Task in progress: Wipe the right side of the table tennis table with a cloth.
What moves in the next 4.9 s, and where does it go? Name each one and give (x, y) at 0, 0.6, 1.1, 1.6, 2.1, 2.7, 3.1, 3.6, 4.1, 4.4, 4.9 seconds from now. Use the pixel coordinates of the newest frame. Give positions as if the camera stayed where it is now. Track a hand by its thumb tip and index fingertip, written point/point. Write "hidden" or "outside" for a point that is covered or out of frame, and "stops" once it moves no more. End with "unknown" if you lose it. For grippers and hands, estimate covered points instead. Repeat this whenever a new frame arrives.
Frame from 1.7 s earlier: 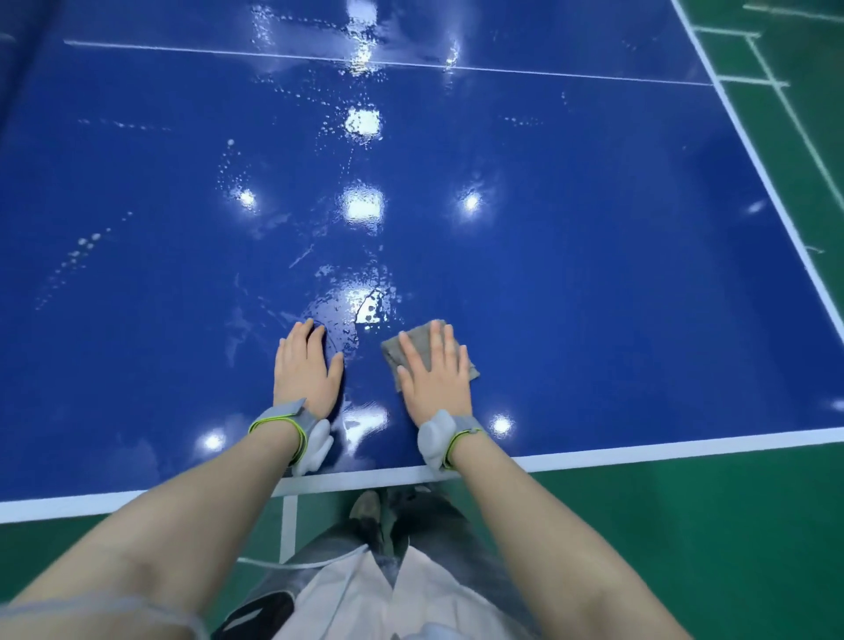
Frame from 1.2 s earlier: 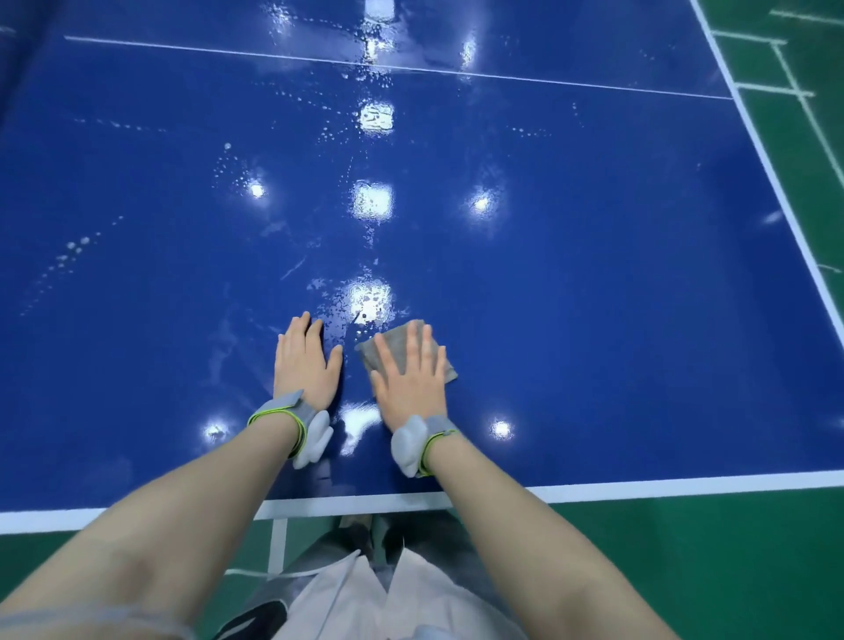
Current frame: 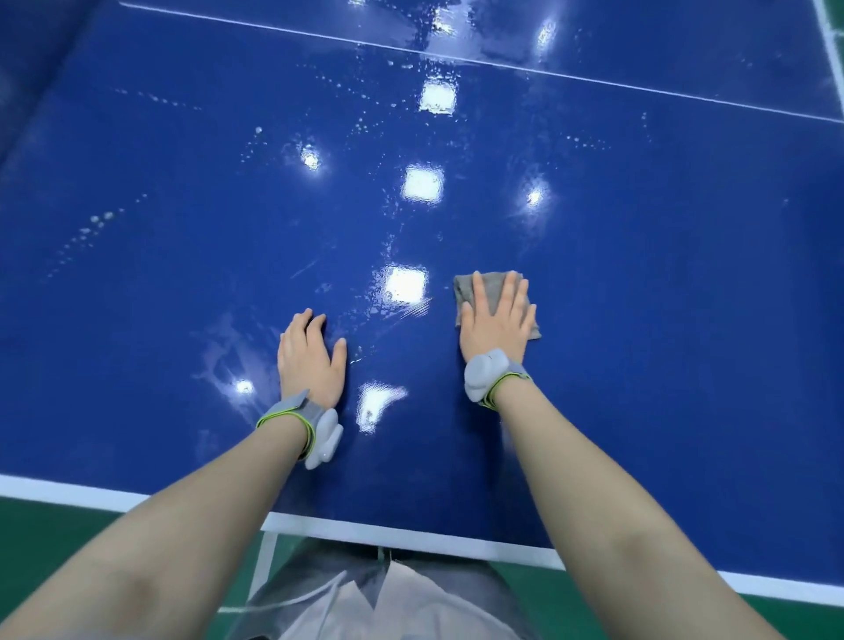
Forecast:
folded gray cloth: (496, 306) (477, 291) (420, 283) (488, 252) (520, 240) (473, 214) (531, 200) (555, 182) (482, 157) (586, 159) (563, 141)
left hand: (337, 337)/(317, 314) (349, 320)/(326, 295) (369, 281)/(350, 257) (369, 254)/(354, 232) (381, 237)/(364, 217) (379, 240)/(364, 219) (391, 220)/(373, 204) (399, 206)/(380, 187) (405, 190)/(385, 176) (407, 188)/(386, 177) (411, 181)/(389, 176)
right hand: (469, 306)/(481, 272) (454, 296)/(458, 263) (394, 293)/(399, 278) (461, 248)/(481, 218) (496, 236)/(515, 212) (445, 221)/(458, 200) (502, 199)/(527, 176) (531, 181)/(550, 159) (460, 166)/(465, 139) (562, 155)/(580, 137) (542, 141)/(560, 127)

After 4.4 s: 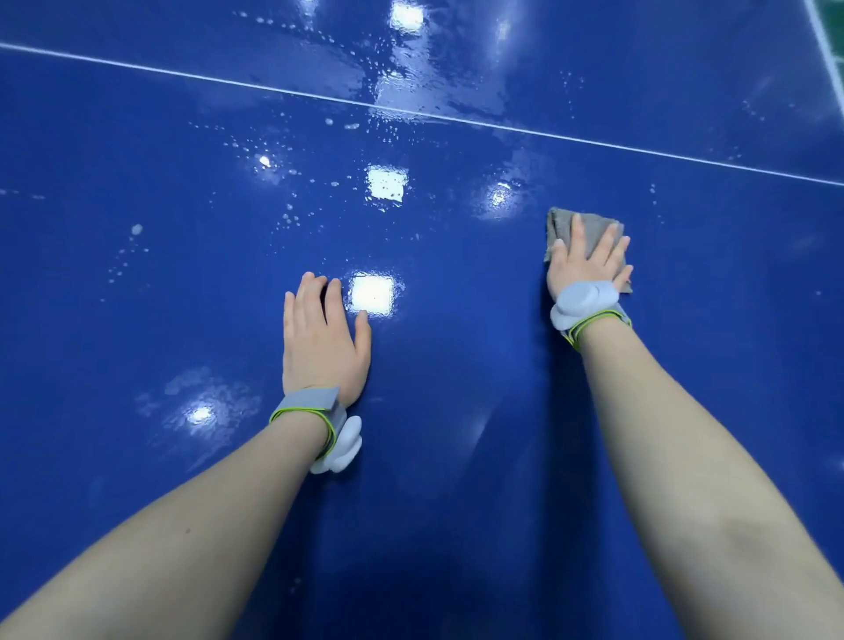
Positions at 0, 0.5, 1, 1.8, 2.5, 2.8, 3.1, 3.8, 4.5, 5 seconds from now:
folded gray cloth: (588, 249) (560, 225) (466, 193) (408, 178) (439, 216) (449, 245) (412, 278) (400, 360) (376, 473) (355, 540)
left hand: (357, 311)/(328, 288) (362, 304)/(332, 285) (355, 303)/(334, 286) (356, 302)/(335, 288) (352, 307)/(338, 294) (344, 323)/(331, 296) (334, 365)/(323, 338) (298, 489)/(290, 409) (252, 578)/(236, 514) (238, 607)/(202, 546)
right hand: (559, 244)/(580, 219) (532, 226)/(553, 204) (437, 206)/(439, 172) (381, 192)/(375, 160) (412, 234)/(409, 194) (412, 258)/(420, 216) (387, 299)/(378, 257) (367, 388)/(360, 342) (336, 511)/(331, 452) (319, 615)/(322, 559)

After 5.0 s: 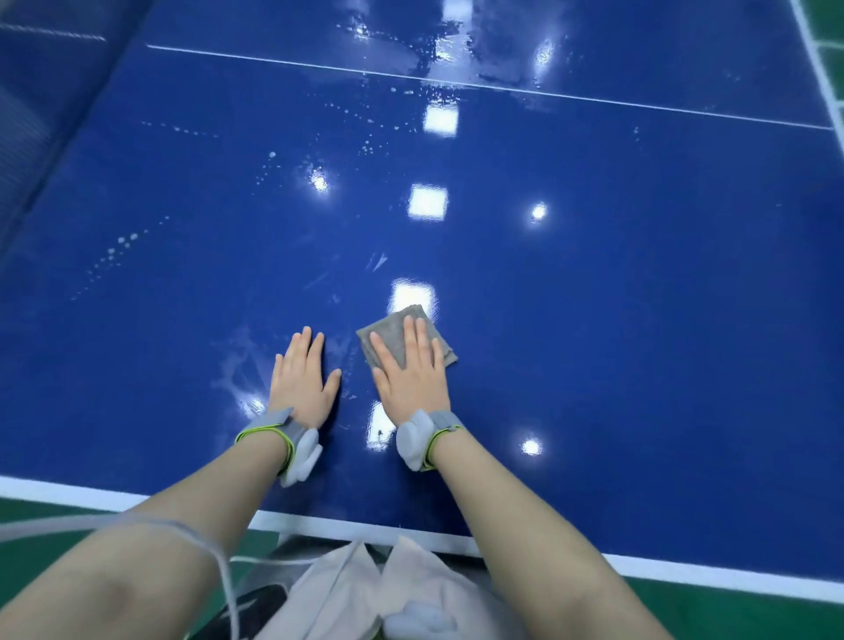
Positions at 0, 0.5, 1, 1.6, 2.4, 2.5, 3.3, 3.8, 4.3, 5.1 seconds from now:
folded gray cloth: (406, 343) (414, 358) (431, 394) (387, 451) (369, 497) (327, 488) (316, 504) (284, 504) (216, 482) (254, 455)
left hand: (334, 364)/(312, 329) (305, 388)/(307, 345) (245, 409)/(258, 368) (219, 426)/(234, 385) (185, 453)/(198, 410) (182, 457)/(193, 413) (156, 487)/(171, 443) (147, 486)/(170, 448) (132, 447)/(168, 412) (132, 419)/(168, 391)
right hand: (383, 376)/(383, 363) (377, 366)/(399, 331) (400, 394)/(421, 360) (356, 451)/(379, 417) (336, 491)/(366, 453) (288, 496)/(317, 455) (283, 508)/(301, 467) (253, 510)/(268, 465) (173, 491)/(203, 442) (228, 453)/(248, 414)

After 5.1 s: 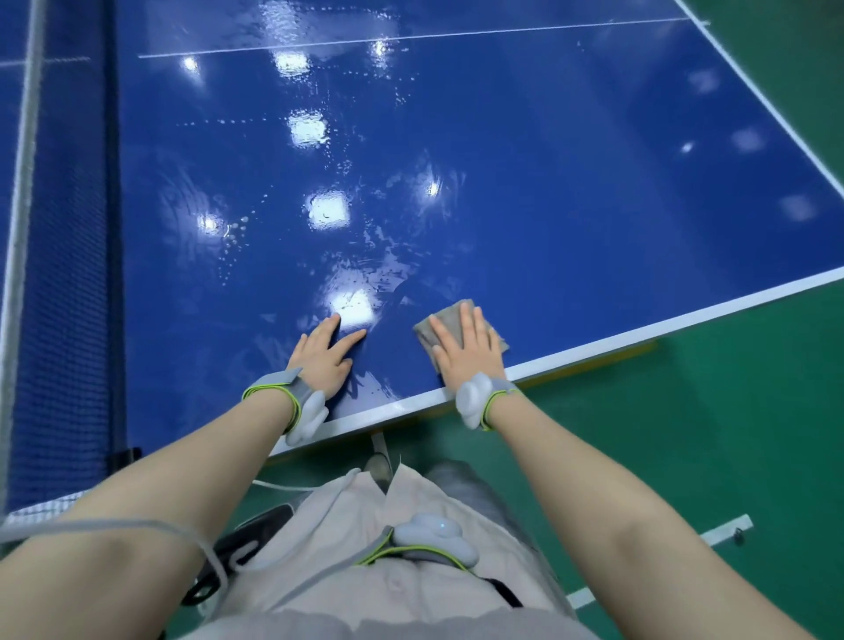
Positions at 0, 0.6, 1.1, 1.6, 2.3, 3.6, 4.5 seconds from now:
folded gray cloth: (460, 335) (452, 319) (422, 301) (428, 269) (420, 244) (429, 179) (412, 128)
left hand: (345, 351)/(360, 322) (344, 340)/(357, 307) (362, 307)/(361, 281) (369, 296)/(361, 269) (359, 267)/(352, 242) (358, 217)/(346, 195) (353, 177)/(340, 156)
right hand: (440, 343)/(437, 311) (429, 329)/(429, 301) (396, 315)/(390, 292) (404, 285)/(401, 255) (402, 259)/(390, 241) (415, 193)/(407, 186) (393, 140)/(395, 118)

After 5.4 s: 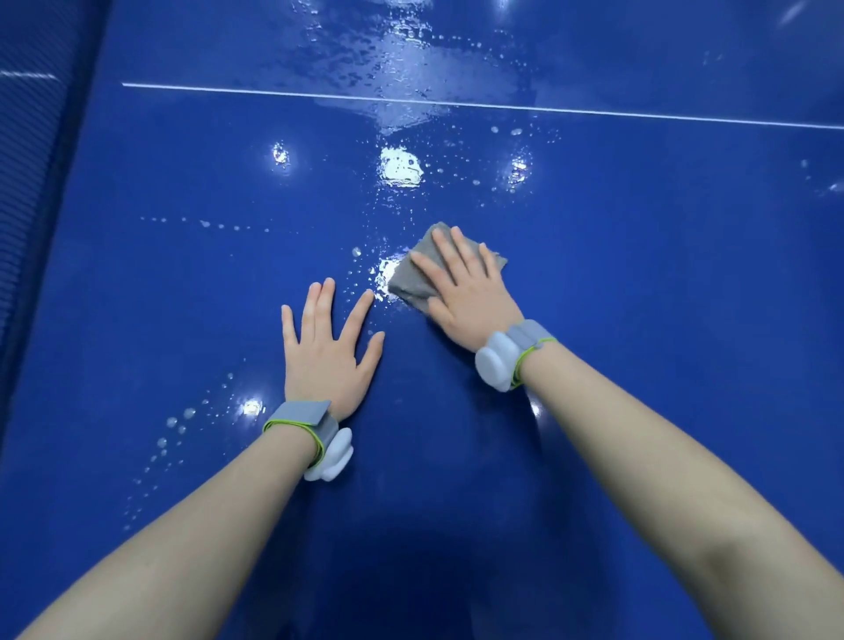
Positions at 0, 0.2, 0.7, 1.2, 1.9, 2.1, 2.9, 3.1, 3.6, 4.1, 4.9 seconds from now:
folded gray cloth: (444, 271) (499, 214) (515, 188) (462, 184) (417, 147) (467, 137) (419, 188) (368, 231) (418, 235) (449, 269) (421, 349)
left hand: (377, 332)/(364, 287) (370, 320)/(359, 288) (361, 298)/(334, 270) (350, 290)/(335, 276) (348, 287)/(333, 276) (348, 287)/(333, 276) (344, 287)/(332, 279) (347, 296)/(337, 286) (333, 346)/(325, 327) (322, 398)/(310, 351) (307, 474)/(286, 418)
right hand: (430, 295)/(416, 252) (483, 231)/(482, 197) (491, 201)/(495, 169) (446, 202)/(453, 160) (410, 164)/(388, 127) (446, 149)/(442, 114) (392, 208)/(391, 168) (349, 255)/(335, 218) (390, 252)/(392, 212) (422, 285)/(424, 244) (388, 369)/(391, 321)

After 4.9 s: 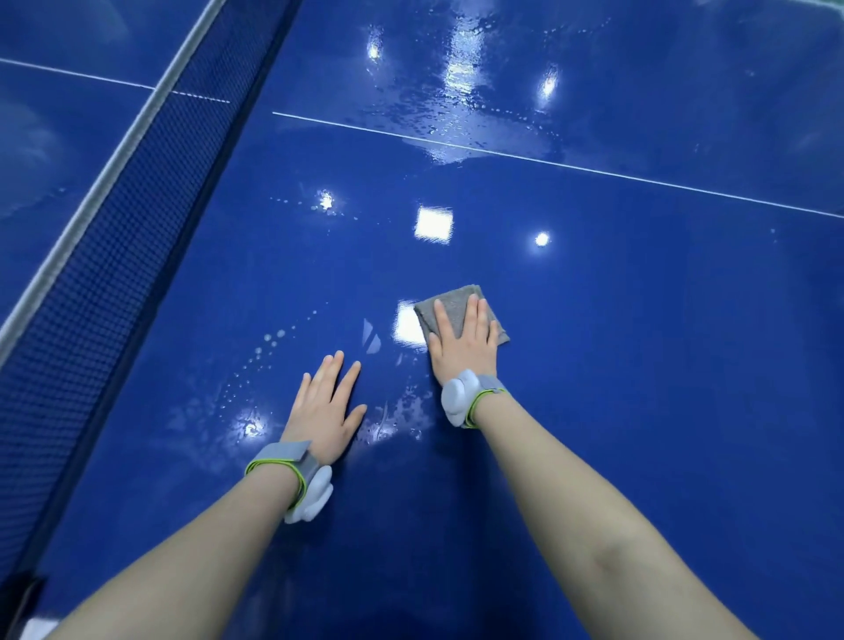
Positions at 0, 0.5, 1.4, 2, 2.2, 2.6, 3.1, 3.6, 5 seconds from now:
folded gray cloth: (460, 321) (460, 363) (467, 438) (424, 490) (447, 514) (355, 555) (362, 610) outside outside
left hand: (362, 396)/(353, 352) (347, 431)/(337, 384) (313, 493)/(310, 439) (295, 530)/(293, 472) (284, 546)/(282, 488) (270, 571)/(271, 506) (251, 590)/(255, 526) (226, 621)/(232, 553) outside/(248, 595)
right hand: (433, 332)/(440, 297) (434, 376)/(443, 339) (436, 444)/(452, 403) (401, 518)/(405, 483) (411, 527)/(427, 486) (329, 586)/(337, 534) (326, 631)/(347, 578) outside/(377, 617) outside/(347, 604)

